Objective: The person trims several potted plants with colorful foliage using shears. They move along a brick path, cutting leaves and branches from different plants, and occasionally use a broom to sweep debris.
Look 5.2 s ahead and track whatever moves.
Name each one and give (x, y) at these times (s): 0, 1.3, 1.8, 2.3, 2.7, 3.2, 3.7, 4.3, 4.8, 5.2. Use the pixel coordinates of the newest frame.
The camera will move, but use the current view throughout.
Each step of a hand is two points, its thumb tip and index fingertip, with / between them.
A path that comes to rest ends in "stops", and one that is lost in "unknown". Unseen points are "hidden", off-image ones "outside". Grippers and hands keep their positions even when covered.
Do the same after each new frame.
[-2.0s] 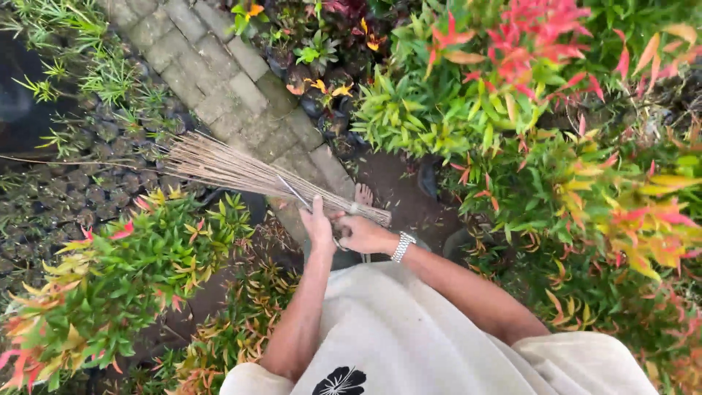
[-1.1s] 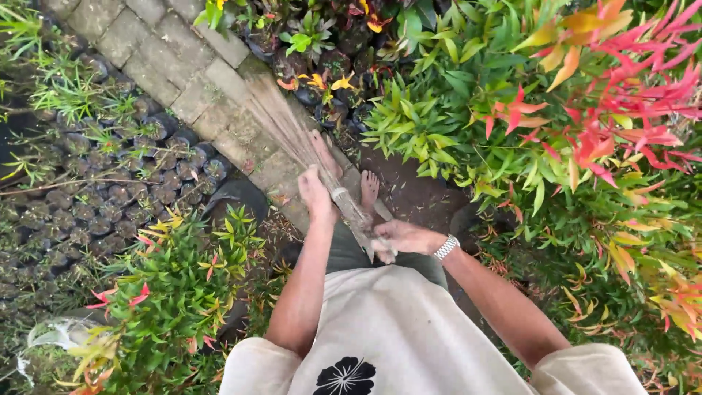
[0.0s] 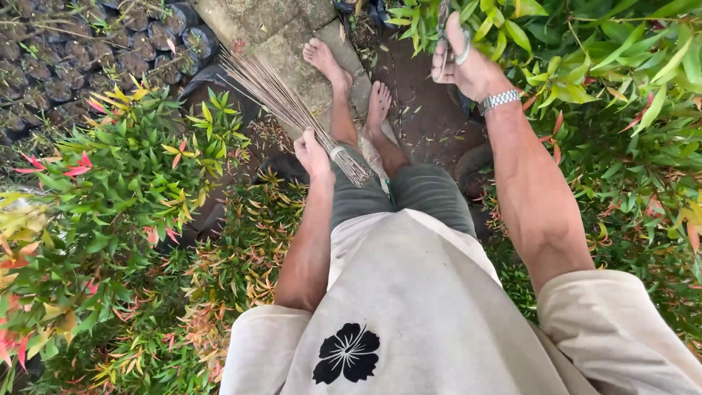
brown stick broom: (296, 115) (307, 125) (320, 132) (317, 144) (305, 138) (318, 124) (324, 126) (312, 115) (289, 42) outside
metal shears: (444, 24) (444, 95) (441, 74) (417, 22) (421, 116) (509, 108) (493, 56) (474, 55) (452, 54) (427, 6)
left hand: (307, 129)/(312, 140) (316, 133)/(318, 143) (327, 141)/(328, 151) (323, 149)/(323, 158) (311, 136)/(316, 149) (321, 122)/(319, 137) (329, 129)/(326, 140) (318, 110)/(317, 125) (295, 37)/(292, 65) outside
right hand: (454, 24)/(440, 58) (437, 101)/(442, 133) (427, 71)/(437, 95) (417, 17)/(407, 53) (429, 148)/(438, 156) (538, 135)/(476, 160) (506, 72)/(475, 108) (484, 54)/(429, 102) (433, 66)/(429, 104) (386, 37)/(371, 83)

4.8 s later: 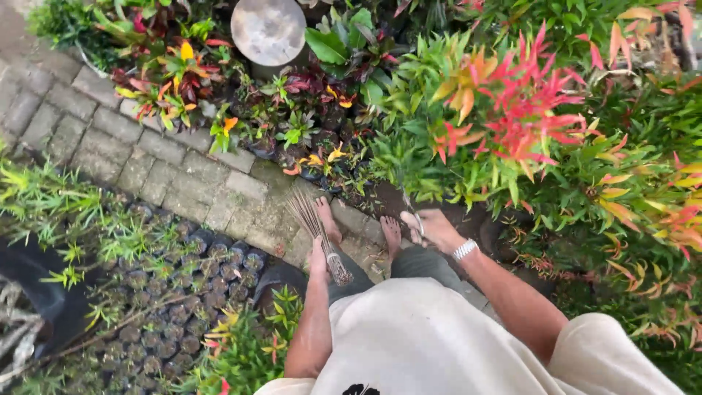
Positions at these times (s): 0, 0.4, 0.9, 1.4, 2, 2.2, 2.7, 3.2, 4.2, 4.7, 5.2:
brown stick broom: (320, 236) (262, 203) (257, 179) (252, 176) (258, 187) (269, 194) (275, 196) (268, 202) (275, 190) (303, 178) (346, 178)
metal shears: (407, 203) (380, 199) (393, 161) (428, 106) (425, 190) (443, 223) (438, 222) (456, 219) (482, 210) (501, 227) (571, 258)
left hand: (323, 232)/(326, 246) (271, 197)/(272, 219) (276, 183)/(268, 197) (269, 191)/(260, 199) (275, 197)/(272, 203) (284, 204)/(278, 210) (289, 207)/(282, 212) (284, 213)/(276, 220) (291, 202)/(284, 207) (319, 192)/(310, 197) (358, 192)/(347, 199)
right hand: (401, 214)/(412, 230) (370, 221)/(375, 241) (377, 186)/(362, 192) (414, 122)/(397, 115) (391, 216)/(414, 230) (411, 237)/(423, 254) (409, 227)/(416, 244) (421, 229)/(433, 254) (450, 213)/(464, 230) (472, 231)/(471, 254) (535, 251)/(535, 273)

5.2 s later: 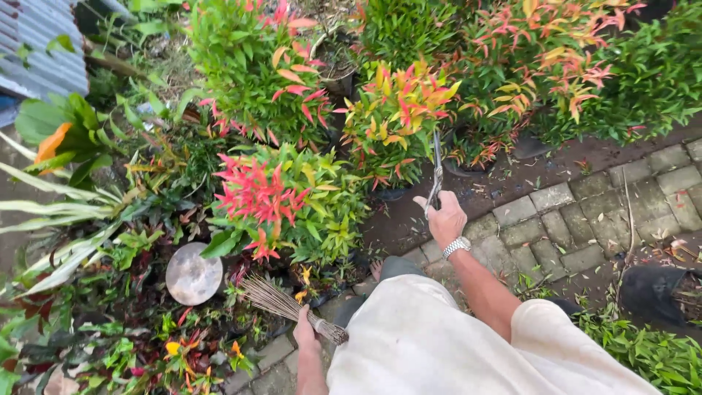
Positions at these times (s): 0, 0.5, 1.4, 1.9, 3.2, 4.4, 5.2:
brown stick broom: (292, 309) (294, 305) (231, 364) (231, 307) outside outside outside
metal shears: (437, 173) (444, 135) hidden hidden outside outside (427, 383)
left hand: (308, 305)/(310, 316) (310, 301)/(311, 309) (252, 360)/(248, 365) (280, 359)/(274, 359) outside outside outside/(430, 386)
right hand: (416, 199)/(438, 206) (418, 161)/(463, 148) (414, 344)/(406, 360) outside outside outside outside

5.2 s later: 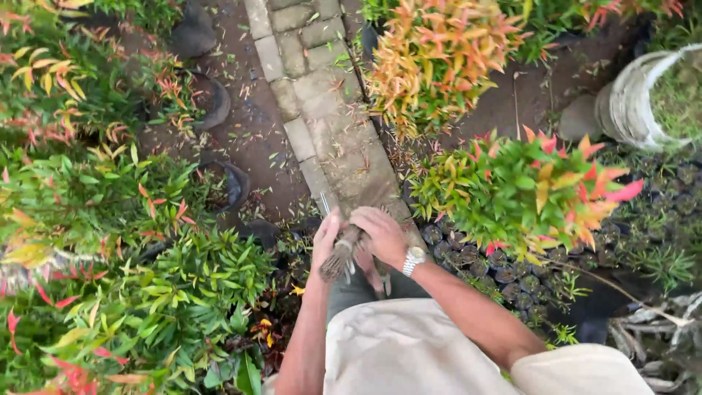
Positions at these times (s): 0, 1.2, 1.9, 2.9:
brown stick broom: (353, 237) outside outside outside
metal shears: (329, 216) outside outside outside
left hand: (338, 217)/(341, 210) outside outside outside
right hand: (365, 227)/(353, 218) outside outside outside

